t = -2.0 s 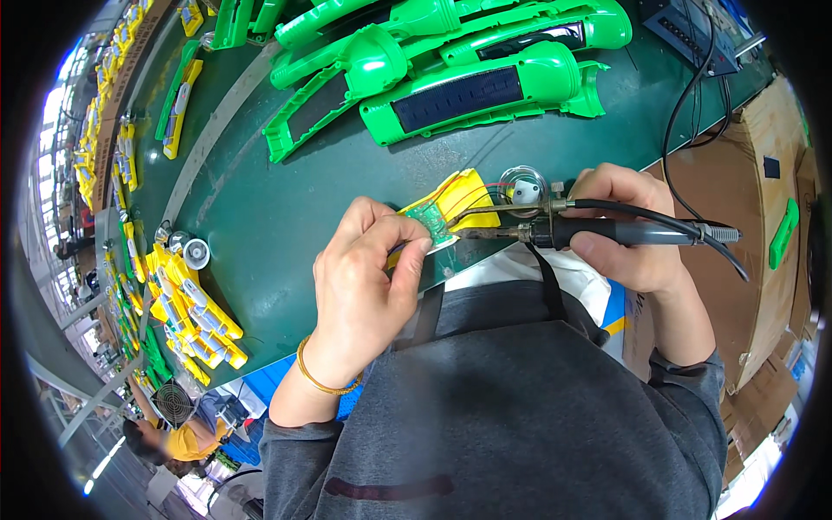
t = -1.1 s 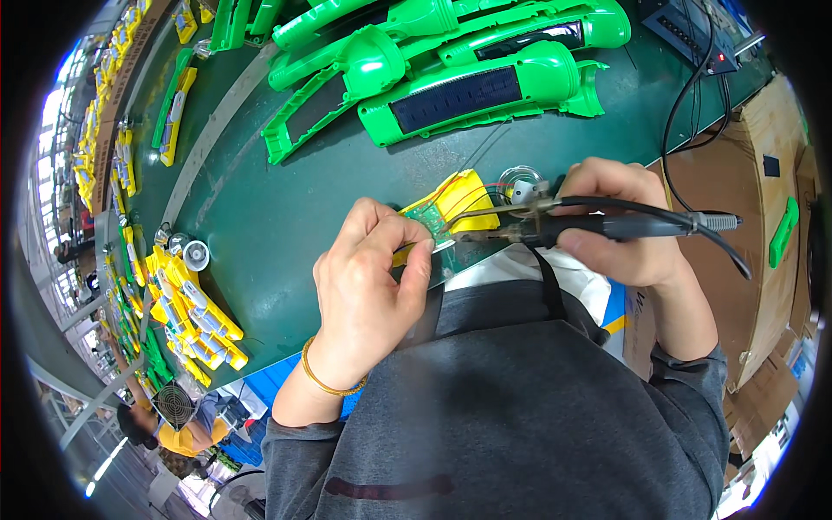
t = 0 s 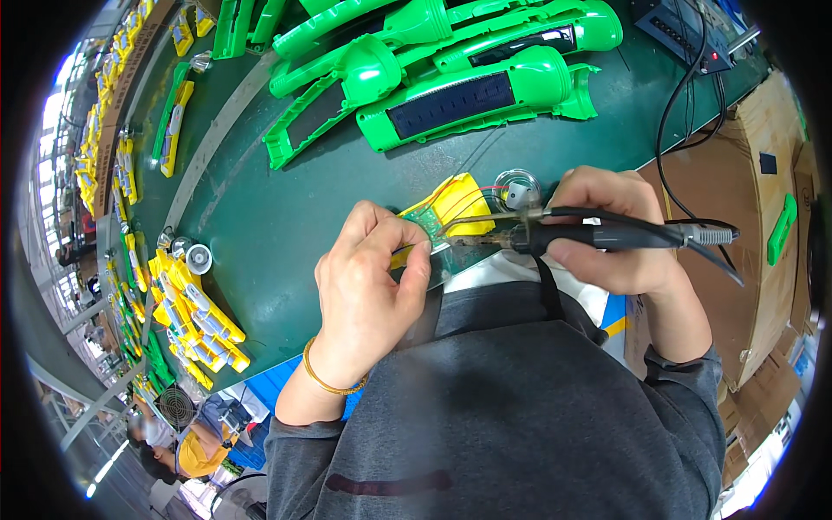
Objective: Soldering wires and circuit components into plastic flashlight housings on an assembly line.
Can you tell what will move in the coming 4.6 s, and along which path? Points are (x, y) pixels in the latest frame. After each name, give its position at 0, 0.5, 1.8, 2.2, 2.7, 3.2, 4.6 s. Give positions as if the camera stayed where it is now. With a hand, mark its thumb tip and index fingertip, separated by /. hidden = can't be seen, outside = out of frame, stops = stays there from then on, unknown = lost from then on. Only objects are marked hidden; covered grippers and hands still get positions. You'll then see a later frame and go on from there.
soldering iron with solder feed tube: (562, 238) (608, 184) (597, 111) (556, 60) (480, 157) (461, 163) (433, 219)
yellow flashlight housing with circuit board: (437, 220) (437, 223) (373, 277) stops
green flashlight shell with solar panel: (330, 103) (330, 103) (349, 205) (360, 193) (380, 199) (385, 211) (385, 211)
left hand: (416, 247)/(414, 242) (420, 250)/(418, 246) (478, 175)/(462, 171) (484, 189)/(484, 184) (343, 240)/(339, 226) (322, 259)/(326, 256) (329, 251)/(328, 258)
right hand: (556, 254)/(565, 223) (641, 184)/(619, 173) (640, 123)/(610, 107) (596, 59)/(546, 46) (502, 154)/(487, 136) (476, 173)/(473, 150) (421, 234)/(430, 210)

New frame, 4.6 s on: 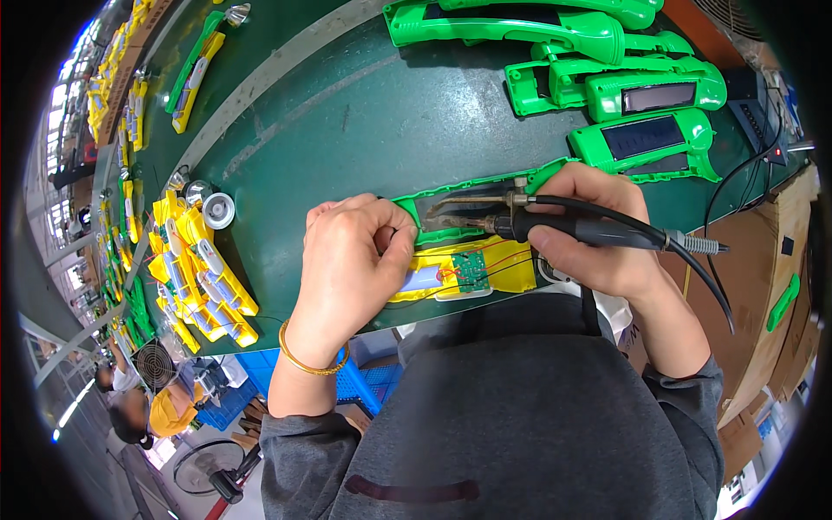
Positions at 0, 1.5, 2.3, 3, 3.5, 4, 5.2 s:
soldering iron with solder feed tube: (546, 227) (559, 242) (557, 227) (588, 218) (598, 219) (613, 204) (653, 220)
left hand: (402, 233)/(399, 240) (405, 227)/(398, 235) (406, 227)/(400, 238) (405, 226)/(399, 234) (407, 227)/(399, 231) (407, 234)/(398, 223) (511, 213)/(511, 217)
right hand: (533, 240)/(542, 217) (553, 251)/(565, 227) (545, 234)/(555, 218) (581, 230)/(588, 207) (609, 230)/(609, 204) (638, 211)/(619, 188) (656, 229)/(659, 205)

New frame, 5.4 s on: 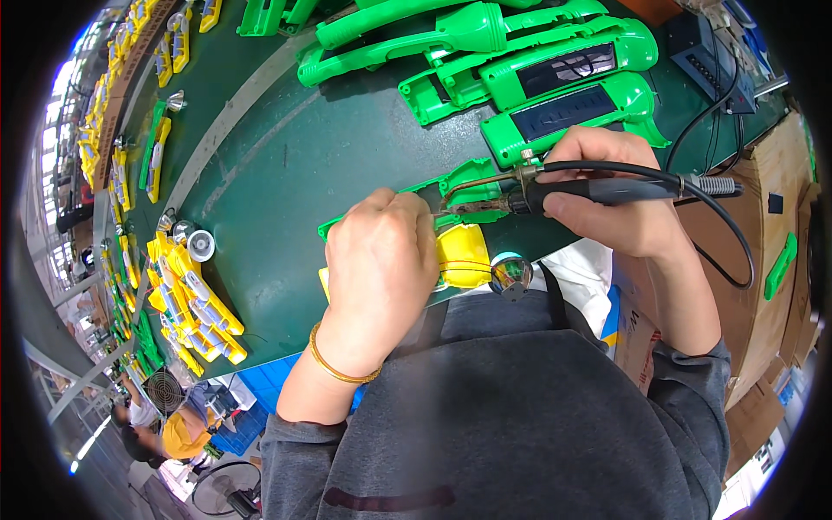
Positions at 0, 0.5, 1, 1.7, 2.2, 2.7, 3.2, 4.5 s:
soldering iron with solder feed tube: (553, 195) (545, 176) (554, 173) (591, 164) (558, 183) (536, 182) (548, 171) (605, 173)
yellow flashlight housing with circuit board: (447, 259) (447, 259) (447, 259) (447, 259) (447, 259) (447, 259) (432, 278) (169, 148)
green flashlight shell with solar panel: (429, 198) (429, 198) (429, 198) (429, 198) (429, 198) (416, 204) (428, 223) (158, 130)
left hand: (417, 217)/(413, 228) (425, 213)/(417, 226) (426, 214)/(420, 224) (421, 212)/(412, 224) (417, 214)/(411, 224) (377, 218)/(370, 189) (400, 307)/(395, 261) (190, 79)/(159, 70)
right hand: (554, 209)/(554, 185) (546, 186)/(553, 167) (560, 185)/(570, 164) (612, 159)/(595, 150) (586, 180)/(562, 166) (567, 181)/(542, 168) (580, 181)/(564, 156) (634, 188)/(619, 169)

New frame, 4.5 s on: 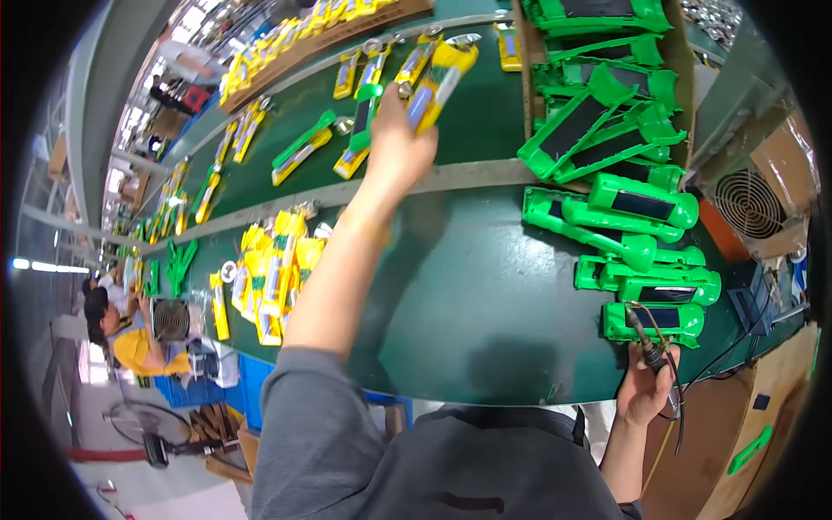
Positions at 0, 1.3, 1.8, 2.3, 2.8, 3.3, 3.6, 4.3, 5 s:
soldering iron with solder feed tube: (654, 356) (579, 351) (620, 410) (596, 430) (597, 428) (588, 357) (581, 346) (642, 386) (617, 404)
yellow flashlight housing with circuit board: (435, 86) (533, 365) (541, 366) (543, 365) (544, 364) (542, 370) (531, 368) (548, 367) (551, 363)
left hand: (427, 127)/(401, 92) (537, 387)/(540, 380) (528, 377)/(533, 374) (528, 376)/(532, 372) (528, 372)/(532, 370) (527, 378)/(533, 373) (484, 401)/(482, 389) (529, 383)/(533, 380) (532, 374)/(531, 372)
right hand: (667, 370)/(662, 356) (595, 361)/(587, 345) (624, 421)/(628, 407) (590, 437)/(603, 425) (588, 433)/(605, 419) (597, 368)/(594, 351) (595, 353)/(585, 339) (654, 395)/(646, 378) (615, 411)/(626, 399)

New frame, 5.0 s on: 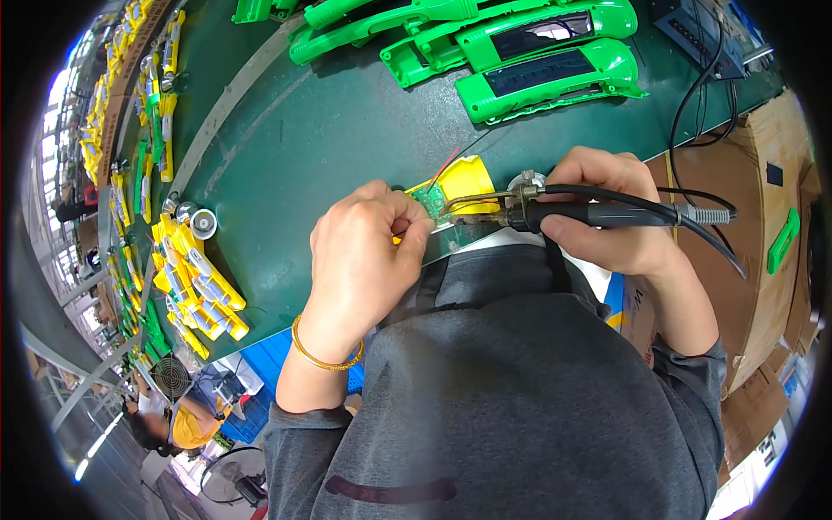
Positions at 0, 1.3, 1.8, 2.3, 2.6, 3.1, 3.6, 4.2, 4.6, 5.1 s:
soldering iron with solder feed tube: (546, 216) (685, 144) (644, 110) (592, 89) (609, 92) (566, 101) (612, 92) (657, 128) (607, 110) (503, 152)
yellow flashlight housing with circuit board: (429, 199) (429, 227) stops
green flashlight shell with solar panel: (542, 73) (562, 69) (541, 82) (450, 137) (450, 137) (450, 137) (409, 119) (457, 160) (439, 174) (439, 174)
green flashlight shell with solar panel: (554, 101) (554, 101) (554, 101) (384, 82) (359, 154) (322, 130) stops
left hand: (414, 224)/(408, 222) (525, 119)/(517, 90) (497, 115)/(500, 88) (319, 112)/(319, 88) (302, 179)/(307, 161) (317, 163)/(312, 135) (371, 160)/(368, 118) (449, 172)/(442, 151) (414, 185)/(408, 168) (366, 206)/(365, 202)
right hand: (549, 228)/(559, 204) (709, 157)/(688, 130) (674, 121)/(640, 97) (623, 94)/(590, 72) (644, 106)/(612, 82) (601, 101)/(576, 102) (647, 98)/(611, 81) (687, 138)/(662, 112) (646, 111)/(613, 94) (515, 148)/(510, 136)

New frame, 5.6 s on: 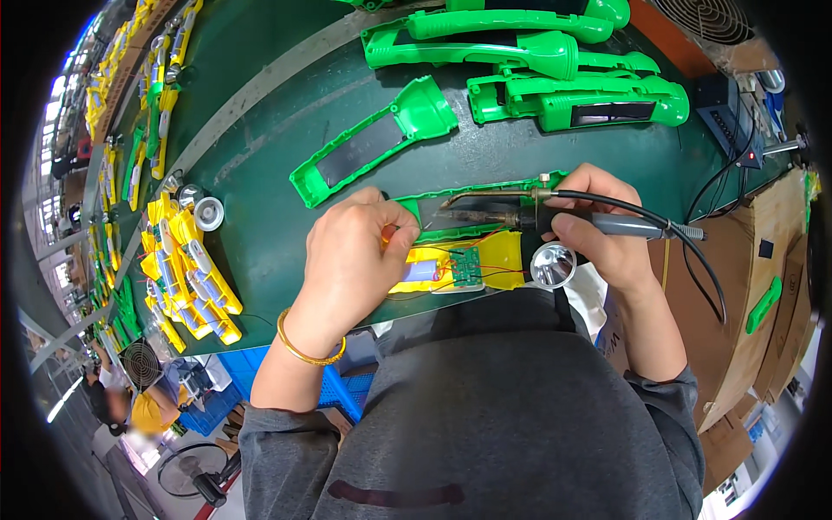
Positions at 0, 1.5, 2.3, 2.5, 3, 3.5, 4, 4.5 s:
soldering iron with solder feed tube: (553, 221) (545, 221) (594, 207) (590, 206) (591, 205) (574, 195) (575, 186) (584, 186)
yellow flashlight housing with circuit board: (451, 266) (451, 266) (451, 266) (451, 266) (451, 266) (451, 266) (479, 270) (499, 265)
left hand: (405, 234)/(403, 232) (417, 222)/(408, 224) (418, 221)/(409, 224) (420, 222)/(410, 226) (406, 228)/(404, 222) (493, 250)/(496, 236) (484, 257)/(482, 238) (502, 257)/(502, 248)
right hand: (553, 222)/(557, 207) (533, 225)/(539, 214) (616, 208)/(601, 193) (612, 212)/(596, 198) (616, 210)/(598, 194) (594, 196)/(578, 187) (597, 188)/(580, 179) (607, 190)/(591, 179)

